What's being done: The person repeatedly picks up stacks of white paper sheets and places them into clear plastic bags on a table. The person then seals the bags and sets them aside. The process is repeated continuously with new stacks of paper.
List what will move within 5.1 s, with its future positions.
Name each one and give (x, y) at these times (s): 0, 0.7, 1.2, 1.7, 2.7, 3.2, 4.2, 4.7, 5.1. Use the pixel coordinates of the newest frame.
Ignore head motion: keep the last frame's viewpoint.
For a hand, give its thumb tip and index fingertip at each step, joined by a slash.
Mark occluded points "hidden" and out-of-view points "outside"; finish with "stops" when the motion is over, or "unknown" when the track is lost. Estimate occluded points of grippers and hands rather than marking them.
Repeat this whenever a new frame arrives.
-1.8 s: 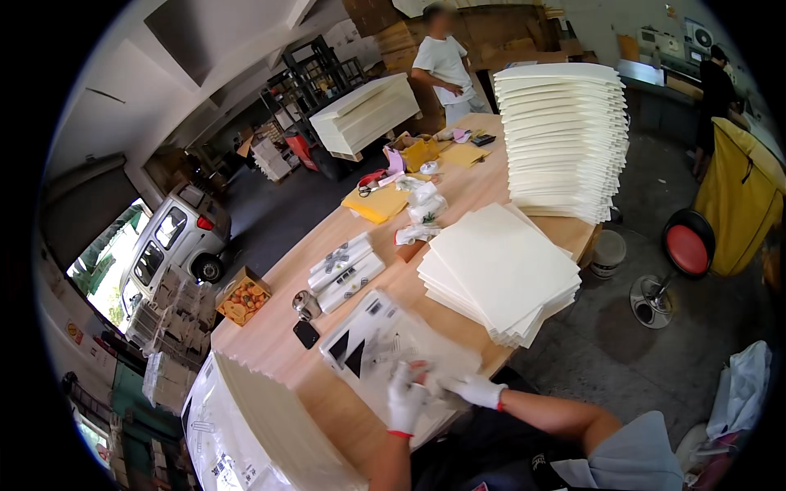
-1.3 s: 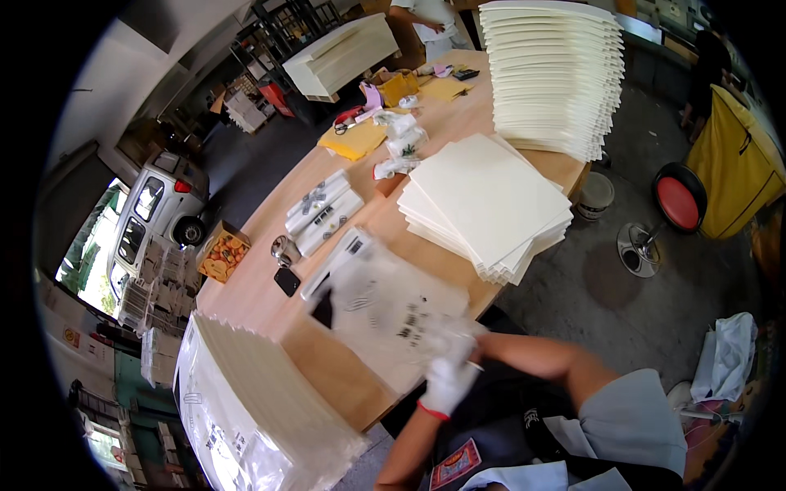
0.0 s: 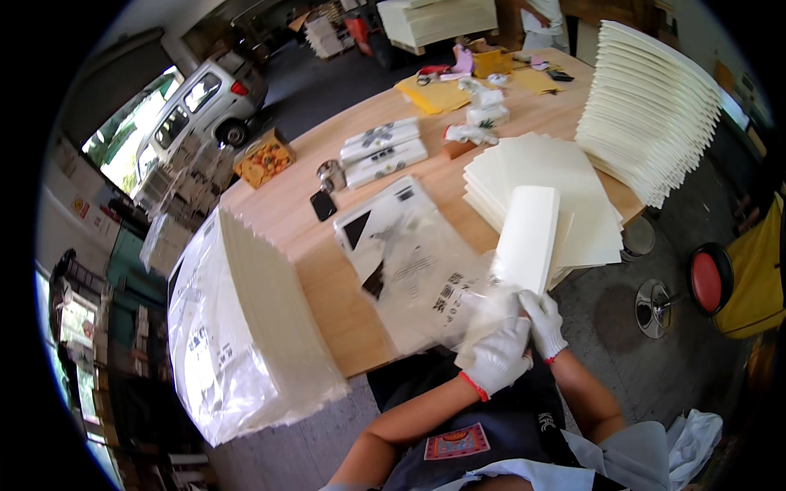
clear printed plastic bag: (432, 288) (396, 299) (389, 259) (408, 280) (427, 339) (404, 311) (418, 306) (210, 337) (216, 333)
stack of white paper sheets: (518, 264) (467, 313) (441, 314) (436, 306) (421, 332) (402, 298) (413, 298) (202, 317) (209, 320)
left hand: (527, 351)/(520, 329) (433, 368)/(436, 335) (435, 309)/(440, 292) (451, 321)/(456, 311) (404, 414)/(397, 422) (374, 413)/(371, 420) (389, 360)/(382, 360) (186, 409)/(184, 404) (333, 404)/(331, 407)
right hand: (522, 296)/(519, 300) (489, 326)/(495, 312) (446, 317)/(441, 304) (445, 335)/(441, 322) (509, 340)/(512, 339) (458, 314)/(455, 320) (482, 334)/(473, 336) (237, 311)/(264, 315) (344, 336)/(356, 342)

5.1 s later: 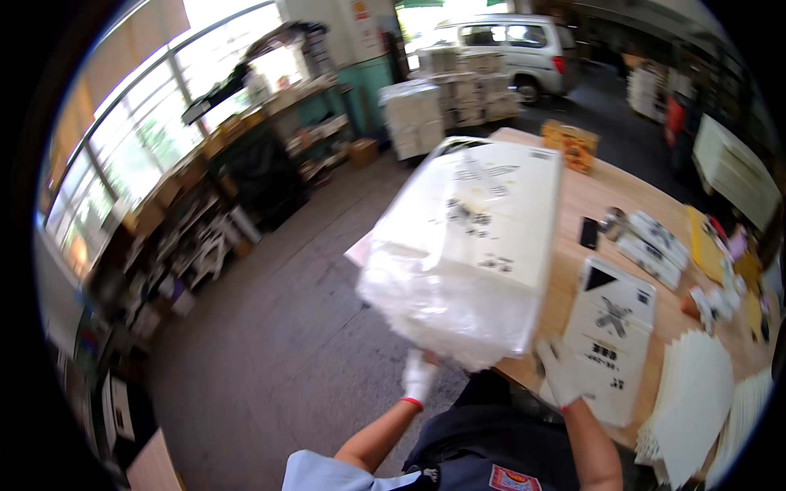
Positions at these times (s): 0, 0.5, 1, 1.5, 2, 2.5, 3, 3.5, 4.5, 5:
clear printed plastic bag: (608, 338) (608, 338) (608, 338) (608, 338) (608, 338) (608, 338) (608, 338) (608, 338) (598, 345) (604, 357)
left hand: (435, 356)/(427, 354) (471, 406)/(460, 387) (461, 406)/(450, 390) (461, 408)/(449, 392) (460, 409)/(448, 392) (460, 407)/(448, 391) (464, 405)/(452, 390) (474, 406)/(463, 390) (582, 387)/(578, 386) (620, 302)/(624, 295)
right hand: (541, 343)/(538, 354) (530, 418)/(523, 420) (516, 413)/(509, 417) (515, 415)/(507, 419) (512, 417)/(503, 421) (512, 416)/(505, 420) (459, 446)/(441, 432) outside (567, 444)/(557, 439) (601, 396)/(594, 405)

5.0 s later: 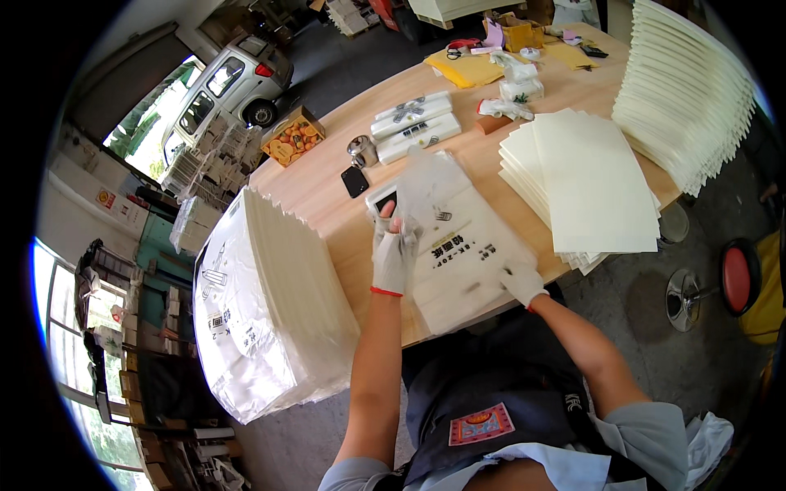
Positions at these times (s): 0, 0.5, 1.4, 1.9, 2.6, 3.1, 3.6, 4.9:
clear printed plastic bag: (457, 245) (453, 261) (437, 272) (440, 274) (450, 275) (414, 277) (422, 266) (459, 317)
stack of white paper sheets: (596, 184) (596, 184) (596, 184) (598, 177) (590, 179) (528, 256) (478, 254) (464, 325)
left hand: (396, 216)/(395, 205) (422, 240)/(423, 225) (492, 294)/(497, 284) (503, 312)/(510, 302) (527, 251)/(537, 247) (495, 290)/(484, 263) (367, 239)/(380, 212) (440, 399)/(435, 403)
right hand: (495, 268)/(501, 277) (517, 277)/(524, 277) (525, 292)/(525, 276) (579, 229)/(574, 220) (559, 230)/(568, 223) (558, 279)/(549, 266) (543, 308)/(557, 295) (545, 358)/(556, 356)

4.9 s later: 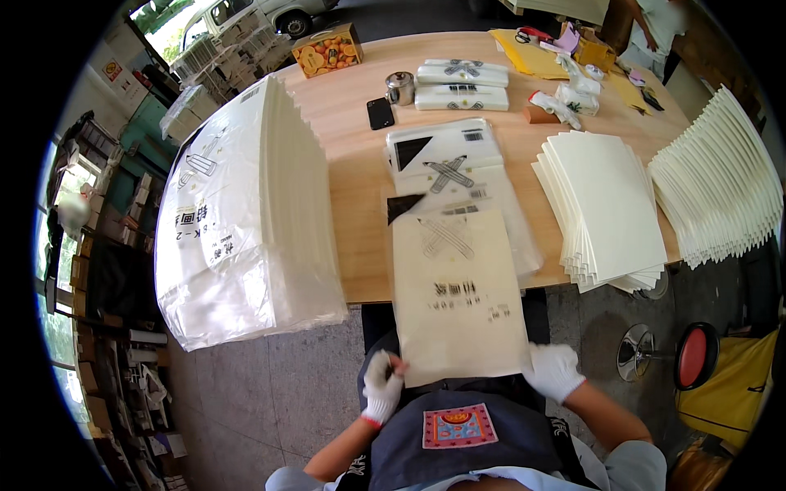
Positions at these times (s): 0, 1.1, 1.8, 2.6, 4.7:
clear printed plastic bag: (454, 288) (409, 245) (212, 206) stops
stack of white paper sheets: (457, 298) (406, 235) (217, 182) stops
clear printed plastic bag: (452, 174) (452, 174) (452, 174) (473, 203) (491, 230)
left hand: (404, 366)/(398, 369) (404, 331)/(392, 330) (238, 328)/(238, 322) (471, 261)/(464, 262) (549, 275)/(550, 263)
right hand: (523, 358)/(532, 360) (459, 307)/(445, 303) (338, 278)/(353, 294) (467, 330)/(464, 336) (598, 281)/(602, 276)

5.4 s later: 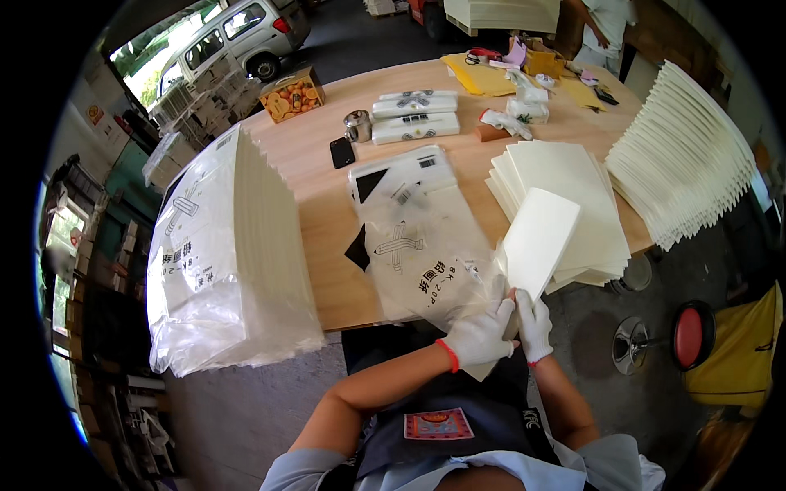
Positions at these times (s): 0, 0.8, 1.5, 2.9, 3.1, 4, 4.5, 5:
clear printed plastic bag: (424, 264) (385, 244) (417, 283) (393, 255) (384, 262) (326, 250) (196, 251) (189, 249)
stack of white paper sheets: (531, 258) (452, 300) (432, 305) (398, 242) (387, 250) (331, 237) (195, 223) (191, 229)
left hand: (507, 339)/(509, 295) (437, 347)/(451, 339) (466, 352)/(473, 340) (368, 357)/(373, 351) (434, 339)/(441, 339) (318, 345)/(312, 338) (156, 331)/(159, 325) (367, 344)/(365, 341)
right hand: (516, 298)/(516, 293) (463, 290)/(463, 286) (489, 309)/(491, 296) (445, 277)/(440, 275) (431, 279)/(431, 275) (401, 309)/(387, 306) (226, 245)/(247, 261) (527, 175)/(524, 152)

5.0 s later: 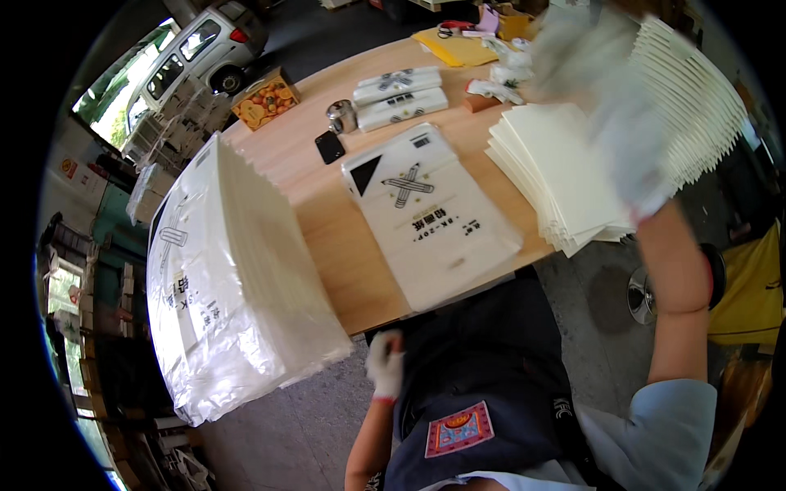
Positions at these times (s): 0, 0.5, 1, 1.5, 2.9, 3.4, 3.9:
clear printed plastic bag: (427, 215) (434, 206) (443, 207) (443, 211) (428, 218) (422, 260) (421, 226)
stack of white paper sheets: (567, 172) (567, 172) (567, 172) (567, 172) (522, 242) (509, 234) (490, 275)
left hand: (396, 340)/(393, 338) (459, 270)/(449, 268) (442, 243)/(439, 254) (427, 213)/(428, 189) (484, 251)/(486, 243) (412, 228)/(416, 202) (468, 331)/(479, 322)
right hand: (552, 138)/(546, 115) (553, 270)/(541, 273) (485, 240)/(476, 248) (475, 238)/(471, 249) (575, 264)/(572, 255) (539, 275)/(539, 259) (505, 249)/(495, 253)

